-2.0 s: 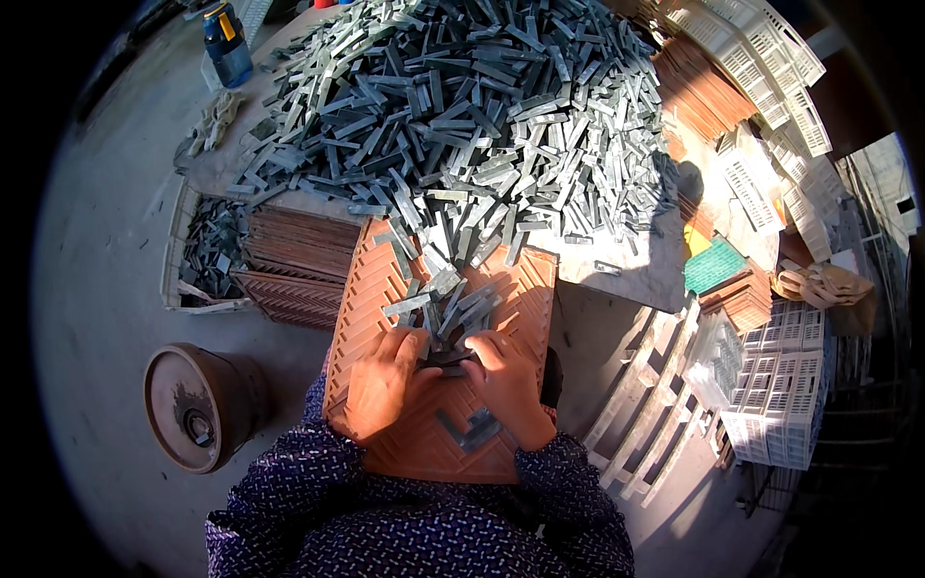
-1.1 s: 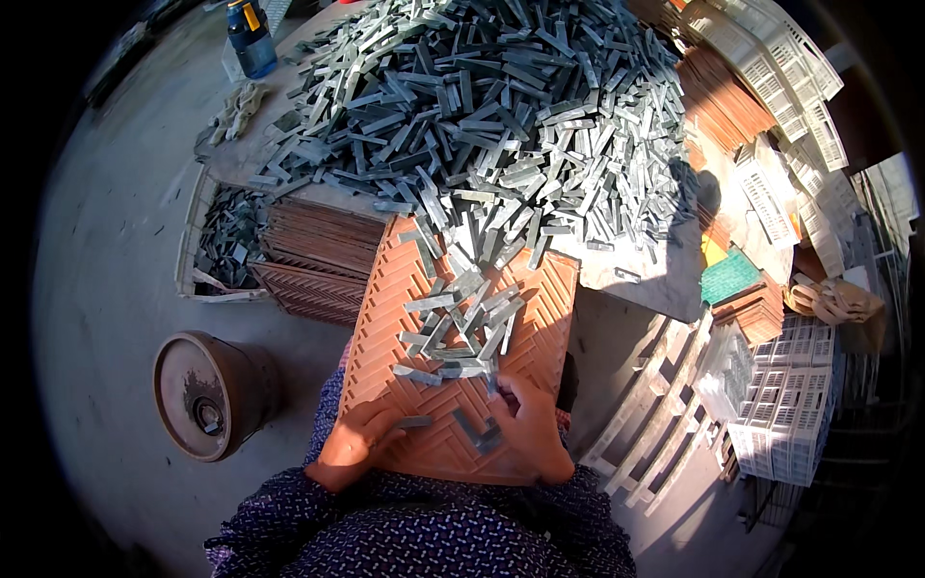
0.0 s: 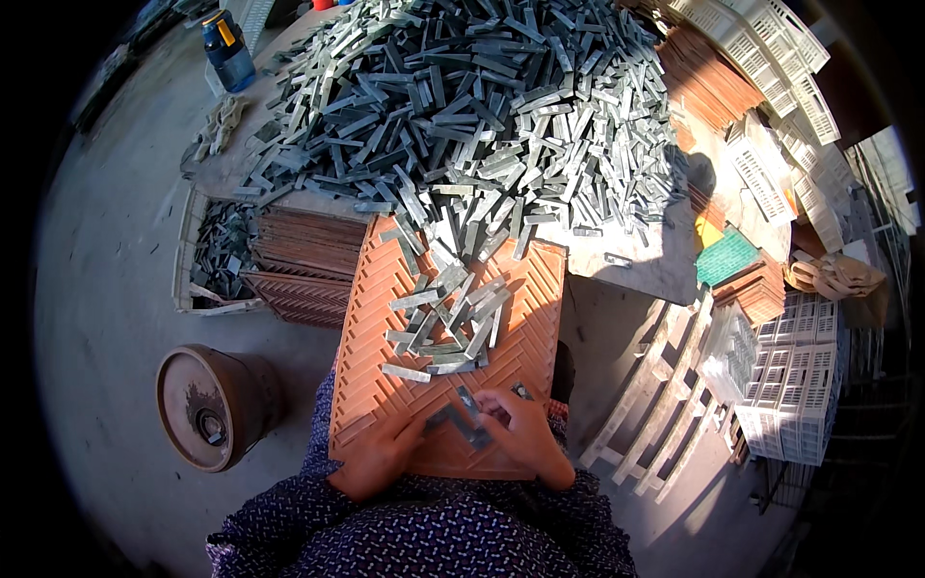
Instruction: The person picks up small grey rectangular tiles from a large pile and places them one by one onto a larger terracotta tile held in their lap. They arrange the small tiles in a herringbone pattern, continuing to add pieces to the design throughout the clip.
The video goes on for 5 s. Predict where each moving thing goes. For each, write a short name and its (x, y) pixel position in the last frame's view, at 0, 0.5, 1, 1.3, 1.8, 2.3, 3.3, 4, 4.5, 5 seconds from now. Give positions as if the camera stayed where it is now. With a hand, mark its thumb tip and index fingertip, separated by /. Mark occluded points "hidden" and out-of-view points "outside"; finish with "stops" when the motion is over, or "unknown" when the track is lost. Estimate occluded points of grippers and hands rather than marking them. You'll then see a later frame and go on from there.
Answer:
small grey rectangular tile: (437, 419) (428, 426) (428, 411) (429, 407) (417, 414) (417, 414) (417, 414) hidden hidden hidden
small grey rectangular tile: (406, 373) (406, 373) (406, 373) (406, 373) (412, 375) (414, 384) (422, 395) (423, 390) (427, 392) hidden
small grey rectangular tile: (451, 367) (451, 367) (451, 367) (451, 367) (451, 367) (451, 367) (451, 367) (443, 372) (456, 376) (458, 384)
left hand: (418, 448)/(423, 421) (410, 448)/(412, 425) (414, 428)/(427, 393) (414, 426)/(427, 394) (388, 388)/(397, 365) (389, 397)/(398, 373) (405, 409)/(407, 388) (401, 406)/(411, 384) (402, 412)/(410, 388) (408, 409)/(421, 382)
right hand: (481, 417)/(479, 396) (482, 414)/(481, 393) (482, 413)/(480, 394) (467, 417)/(464, 398) (454, 408)/(445, 385) (456, 405)/(449, 378) (471, 383)/(470, 359) (461, 379)/(455, 364) (460, 389)/(469, 379) (466, 399)/(458, 362)

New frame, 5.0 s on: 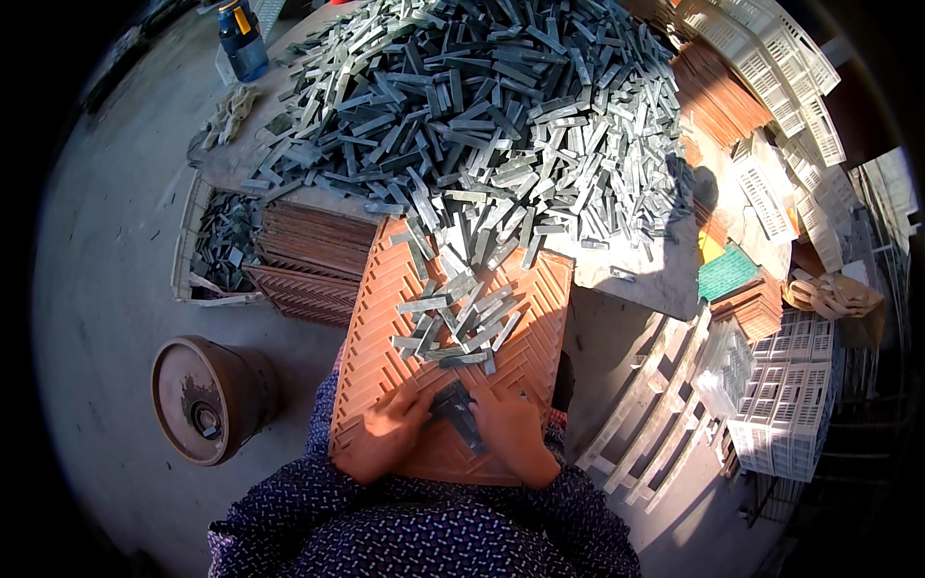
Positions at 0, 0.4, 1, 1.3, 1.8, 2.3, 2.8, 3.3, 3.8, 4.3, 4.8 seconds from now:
small grey rectangular tile: hidden hidden hidden hidden hidden hidden hidden (527, 356) (530, 373) (499, 383) (479, 370)
left hand: (417, 417)/(431, 391) (424, 418)/(448, 385) (426, 412)/(446, 382) (428, 410)/(451, 379) (424, 412)/(452, 389) (429, 412)/(458, 385) (448, 387)/(455, 363) (436, 387)/(433, 366) (432, 401)/(436, 380) (432, 383)/(455, 359) (414, 383)/(417, 370)
right hand: (474, 408)/(468, 373) (473, 372)/(477, 353) (480, 372)/(478, 362) (480, 389)/(482, 369) (482, 404)/(484, 382) (488, 393)/(492, 372) (486, 356)/(482, 336) (520, 365)/(529, 350) (527, 376)/(534, 363) (494, 380)/(502, 363) (485, 392)/(489, 372)

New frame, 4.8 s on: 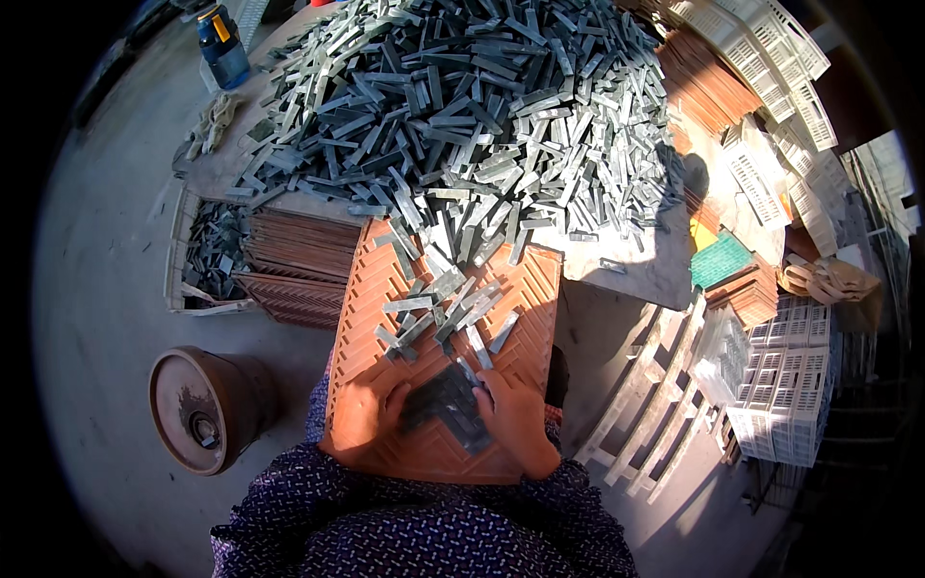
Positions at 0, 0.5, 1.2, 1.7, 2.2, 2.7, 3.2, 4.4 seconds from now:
small grey rectangular tile: (478, 347) (478, 347) (450, 343) (447, 367) hidden hidden hidden hidden
left hand: (404, 388)/(406, 375) (419, 389)/(431, 373) (407, 336)/(410, 309) (400, 345)/(404, 319) (404, 391)/(422, 369) (404, 358)/(410, 346) (384, 371)/(386, 361) (413, 349)/(414, 339)
right hand: (477, 394)/(479, 374) (479, 389)/(477, 375) (442, 346)/(453, 327) (447, 370)/(438, 357) (481, 351)/(477, 329) (482, 360)/(494, 349) (481, 367)/(481, 349) (472, 363)/(477, 351)

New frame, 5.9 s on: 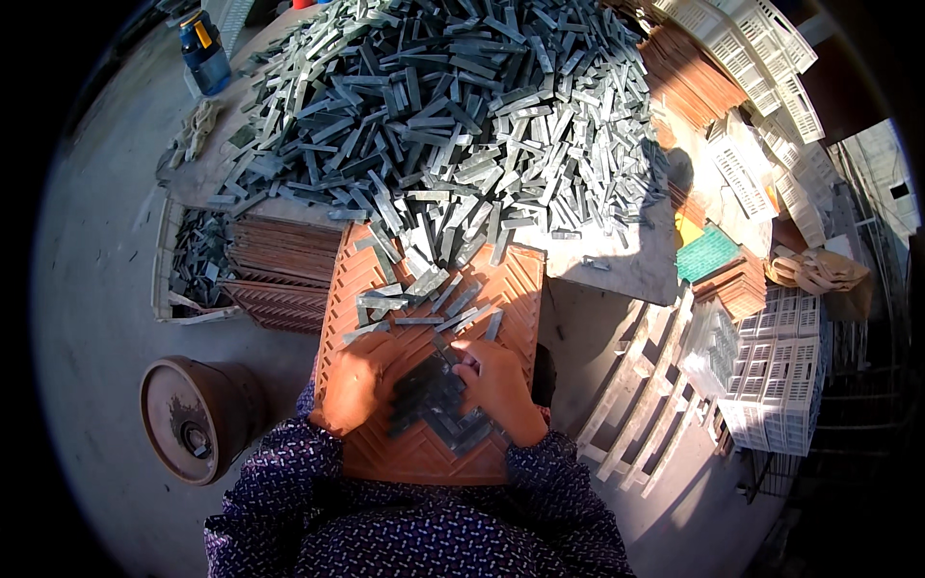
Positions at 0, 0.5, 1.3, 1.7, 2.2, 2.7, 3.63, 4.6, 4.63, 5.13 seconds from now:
small grey rectangular tile: (418, 321) (425, 317) (406, 353) (407, 354) (408, 360) (406, 363) (410, 362) hidden hidden hidden
small grey rectangular tile: hidden (467, 320) (484, 359) (489, 372) (486, 366) (491, 363) (488, 365) (490, 363) (490, 363) hidden
small grey rectangular tile: hidden hidden (463, 334) (463, 334) (463, 334) (463, 334) (463, 334) (506, 354) stops
left hand: (399, 362)/(404, 348) (405, 326)/(404, 313) (386, 368)/(390, 349) (392, 373)/(397, 348) (390, 374)/(397, 355) (386, 379)/(393, 356) (399, 371)/(403, 357) (415, 356)/(423, 341) (416, 355)/(425, 341) (475, 396)/(481, 382)
right hand: (457, 368)/(454, 346) (487, 325)/(486, 314) (489, 362)/(486, 348) (492, 375)/(488, 358) (503, 369)/(496, 354) (508, 361)/(502, 351) (501, 363)/(503, 352) (515, 362)/(515, 342) (518, 364)/(517, 345) (532, 371)/(529, 359)

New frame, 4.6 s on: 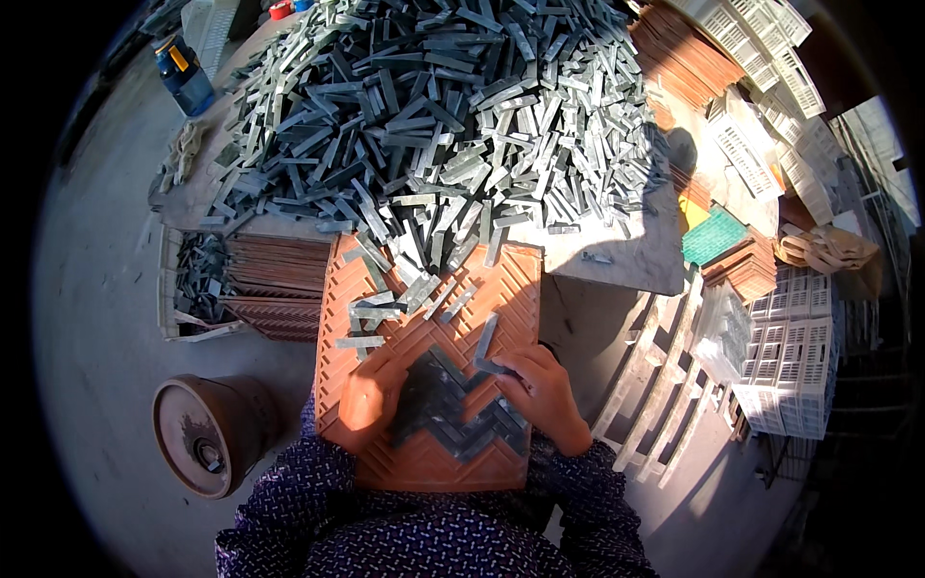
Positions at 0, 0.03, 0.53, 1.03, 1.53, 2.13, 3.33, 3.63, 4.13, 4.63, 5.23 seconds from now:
small grey rectangular tile: (486, 337) (486, 337) (486, 337) (486, 337) (486, 337) (502, 313) (509, 369) hidden hidden hidden hidden
small grey rectangular tile: (457, 303) (457, 303) (457, 303) (457, 303) (457, 303) (457, 303) (457, 303) (456, 303) (516, 383) (521, 391) hidden
left hand: (401, 377)/(408, 363) (402, 376)/(409, 362) (462, 414)/(467, 400) (477, 415)/(489, 400) (480, 411)/(492, 392) (460, 416)/(470, 404) (442, 442)/(456, 422) (465, 443)/(480, 423) (451, 314)/(458, 282) (445, 312)/(457, 291) (511, 372)/(525, 348)
right hand: (500, 380)/(499, 360) (503, 382)/(501, 363) (519, 386)/(515, 375) (526, 383)/(522, 376) (515, 375)/(514, 365) (508, 320)/(517, 308) (512, 374)/(514, 365) (494, 302)/(480, 286) (548, 394)/(547, 379) (542, 397)/(544, 386) (558, 373)/(559, 360)

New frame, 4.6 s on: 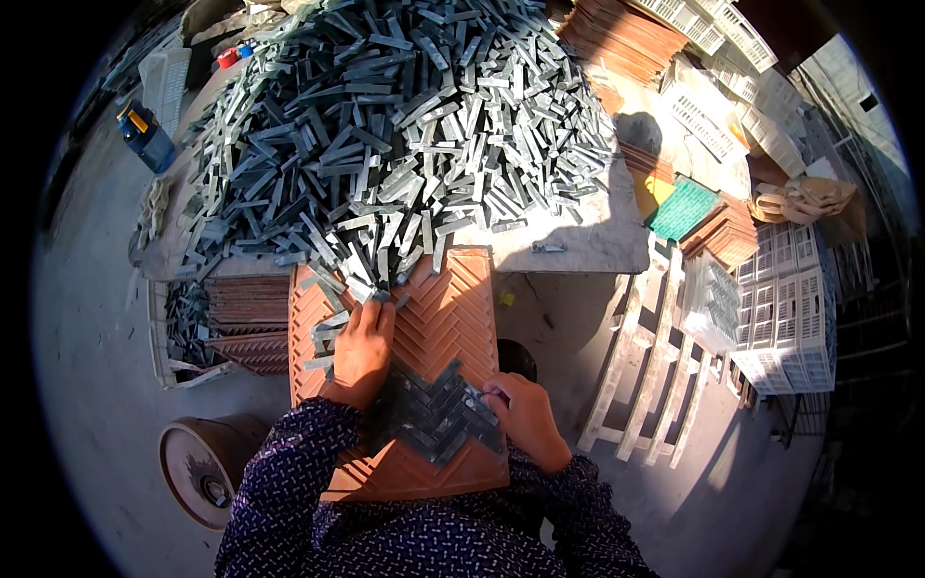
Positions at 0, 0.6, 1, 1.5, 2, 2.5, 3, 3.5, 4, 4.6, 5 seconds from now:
small grey rectangular tile: hidden (480, 367) (488, 383) (488, 385) (491, 390) hidden hidden hidden hidden hidden hidden
small grey rectangular tile: hidden hidden hidden hidden hidden hidden hidden (429, 364) (443, 371) (441, 342) hidden
left hand: (382, 330)/(389, 308) (448, 378)/(457, 353) (432, 416)/(442, 395) (426, 422)/(435, 402) (387, 380)/(390, 364) (367, 335)/(352, 310) (350, 341)/(348, 322) (413, 379)/(412, 366) (432, 385)/(433, 367) (416, 386)/(426, 360) (401, 401)/(413, 377)
right hand: (489, 399)/(489, 387) (496, 373)/(494, 360) (505, 386)/(502, 381) (492, 398)/(496, 380) (486, 397)/(487, 379) (424, 273)/(444, 259) (475, 384)/(473, 373) (481, 379)/(480, 370) (457, 371)/(452, 360) (446, 341)/(446, 334) (385, 320)/(371, 308)

